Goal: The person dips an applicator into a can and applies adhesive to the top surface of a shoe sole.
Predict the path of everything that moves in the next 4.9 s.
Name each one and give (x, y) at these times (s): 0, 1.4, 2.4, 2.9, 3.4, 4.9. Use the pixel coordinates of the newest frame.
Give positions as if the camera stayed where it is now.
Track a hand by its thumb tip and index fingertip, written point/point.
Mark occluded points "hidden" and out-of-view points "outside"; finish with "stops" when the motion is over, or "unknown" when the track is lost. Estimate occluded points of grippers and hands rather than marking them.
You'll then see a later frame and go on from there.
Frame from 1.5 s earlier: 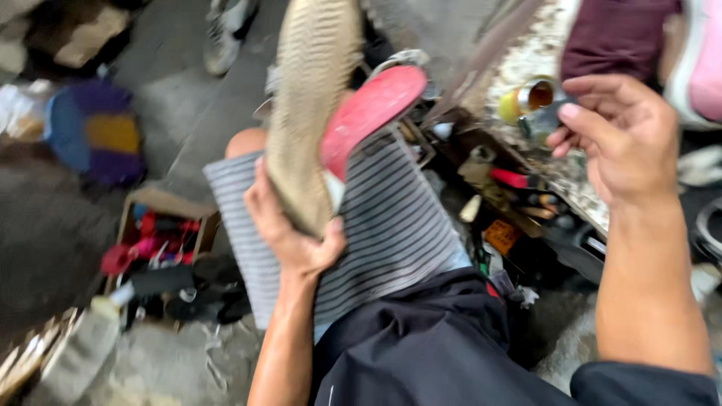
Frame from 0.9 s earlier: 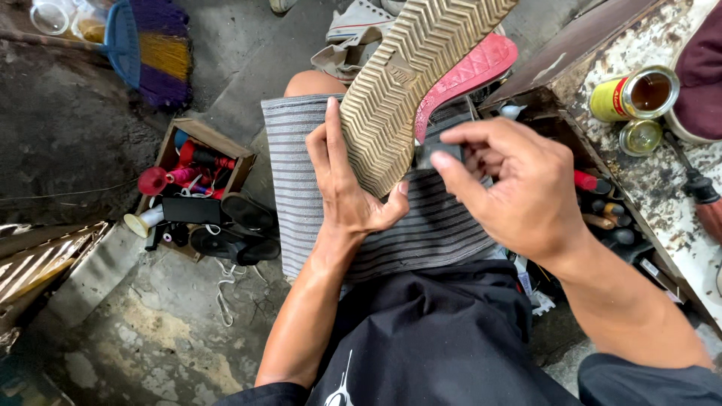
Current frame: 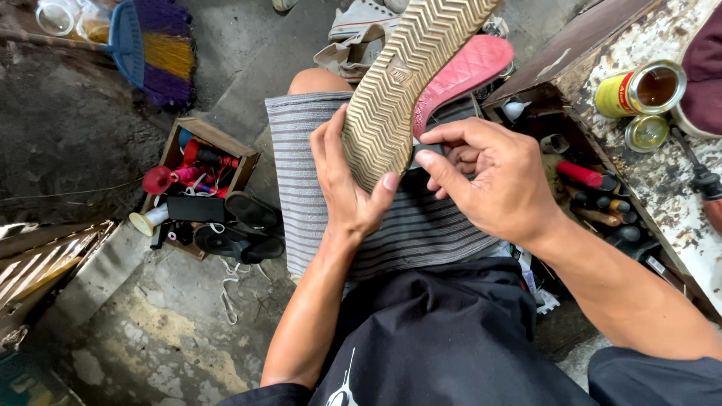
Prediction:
layered shoe sole, white and red with beige tread: (413, 81) (415, 85) (426, 79) (413, 84) (395, 99) (379, 144)
small flat black glue applicator: (426, 152) (430, 157) (419, 173) (420, 187) (607, 39) outside
left hand: (393, 174)/(342, 108) (402, 151)/(355, 120) (400, 151)/(359, 119) (398, 146)/(351, 113) (367, 143)/(355, 129) (417, 179)/(370, 131)
right hand: (420, 159)/(423, 140) (442, 145)/(444, 135) (413, 185)/(413, 171) (424, 189)/(420, 177) (609, 68)/(637, 39) (408, 90)/outside

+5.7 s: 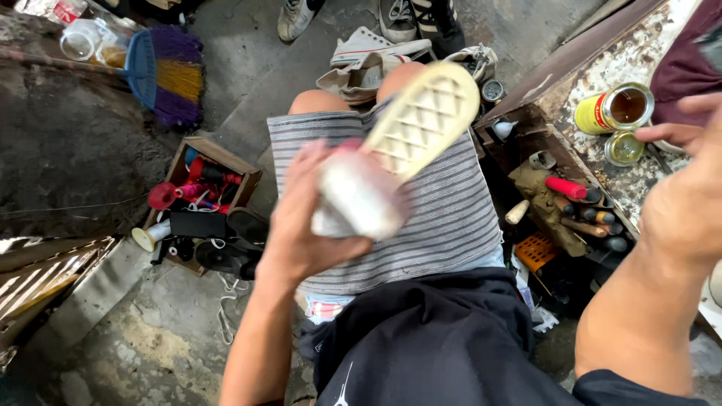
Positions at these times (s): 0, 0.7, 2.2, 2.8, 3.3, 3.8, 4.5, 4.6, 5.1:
layered shoe sole, white and red with beige tread: (381, 167) (417, 153) (423, 151) (414, 151) (411, 157) (408, 152) (409, 155) (407, 155) (413, 154)
small flat black glue applicator: (711, 47) (676, 103) (661, 117) (589, 124) (465, 122) (497, 79) (493, 82) (479, 124) (458, 151)
left hand: (377, 235)/(337, 162) (420, 178)/(412, 132) (424, 178)/(413, 143) (416, 185)/(411, 136) (414, 182)/(402, 153) (411, 178)/(397, 157) (412, 179)/(398, 159) stops
right hand: (721, 111)/(685, 108) (685, 100)/(712, 92) (673, 108)/(692, 104) (572, 145)/(593, 113) (464, 126)/(474, 113) (497, 82)/(510, 71) (498, 84)/(507, 78) (467, 118)/(467, 116) (453, 153)/(461, 143)

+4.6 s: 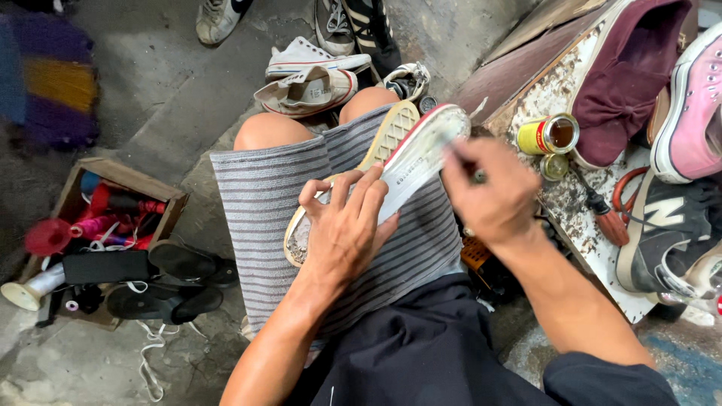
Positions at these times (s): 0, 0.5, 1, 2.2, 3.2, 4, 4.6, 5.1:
layered shoe sole, white and red with beige tread: (386, 185) (393, 185) (395, 183) (393, 182) (399, 177) stops
small flat black glue applicator: (460, 156) (440, 182) (494, 143) (479, 138) (486, 145) (472, 132) (448, 140) (463, 173)
left hand: (392, 206)/(379, 191) (395, 207)/(381, 196) (403, 204)/(384, 197) (401, 207)/(381, 201) (406, 204)/(383, 201) stops
right hand: (447, 150)/(449, 148) (434, 183)/(443, 174) (487, 147)/(504, 139) (499, 154)/(479, 156) (499, 168)/(482, 162) (483, 158)/(469, 147) (459, 169)/(438, 153) (463, 190)/(455, 192)

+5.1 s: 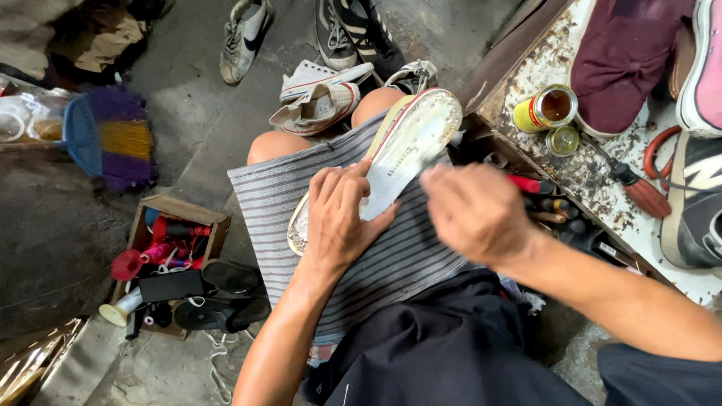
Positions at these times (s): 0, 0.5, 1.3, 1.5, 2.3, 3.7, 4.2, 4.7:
layered shoe sole, white and red with beige tread: (380, 174) (384, 174) (391, 182) (390, 180) (397, 173) stops
small flat black glue applicator: (433, 165) (437, 176) (562, 102) (576, 93) (578, 120) (448, 166) (475, 133) (492, 125)
left hand: (393, 197)/(364, 198) (396, 199)/(367, 199) (401, 215)/(368, 197) (400, 213)/(368, 194) (408, 206)/(379, 188) (405, 199)/(381, 191) stops
right hand: (436, 181)/(428, 184) (429, 175)/(429, 174) (558, 104)/(565, 93) (580, 93)/(588, 81) (594, 120)/(588, 97) (438, 167)/(448, 157) (473, 136)/(480, 126) (487, 127)/(497, 122)

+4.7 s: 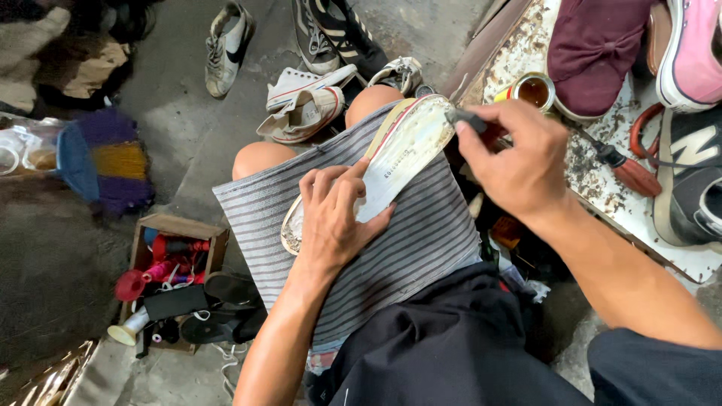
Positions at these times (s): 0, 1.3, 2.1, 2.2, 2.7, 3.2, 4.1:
small flat black glue applicator: (465, 120) (439, 111) (396, 142) (384, 159) (419, 154) (404, 182) (450, 130)
right hand: (460, 122)/(470, 115) (430, 130)/(428, 128) (397, 164)/(397, 158) (386, 181)/(384, 178) (428, 186)/(420, 175) (415, 213)/(406, 203) (449, 130)/(457, 122)

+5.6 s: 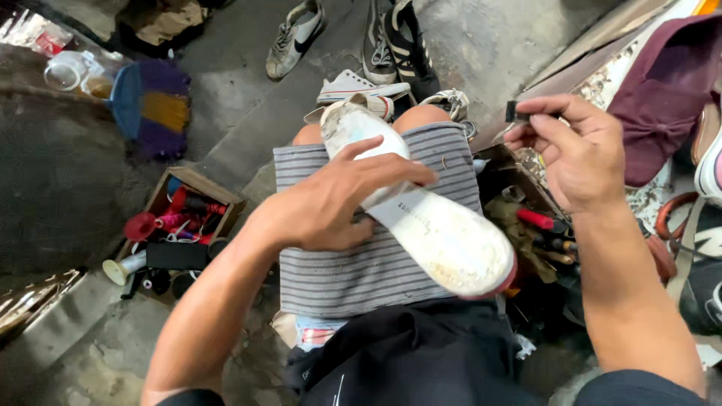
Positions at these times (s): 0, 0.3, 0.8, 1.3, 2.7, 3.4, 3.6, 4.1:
layered shoe sole, white and red with beige tread: (406, 205) (410, 214) (415, 216) (415, 208) (406, 188) stops
small flat black glue applicator: (517, 113) (503, 119) (454, 93) (433, 102) (610, 148) (611, 143) (617, 154) (578, 168)
left hand: (357, 222)/(432, 181) (377, 203)/(436, 222) (400, 205)/(426, 229) (330, 138)/(412, 128) (422, 215)/(391, 168) (415, 218)/(382, 167) stops
right hand: (533, 115)/(522, 108) (509, 139)/(499, 108) (445, 205)/(455, 90) (445, 210)/(429, 99) (617, 150)/(620, 135) (615, 145)/(630, 138) (622, 151)/(639, 146) (593, 174)/(584, 152)

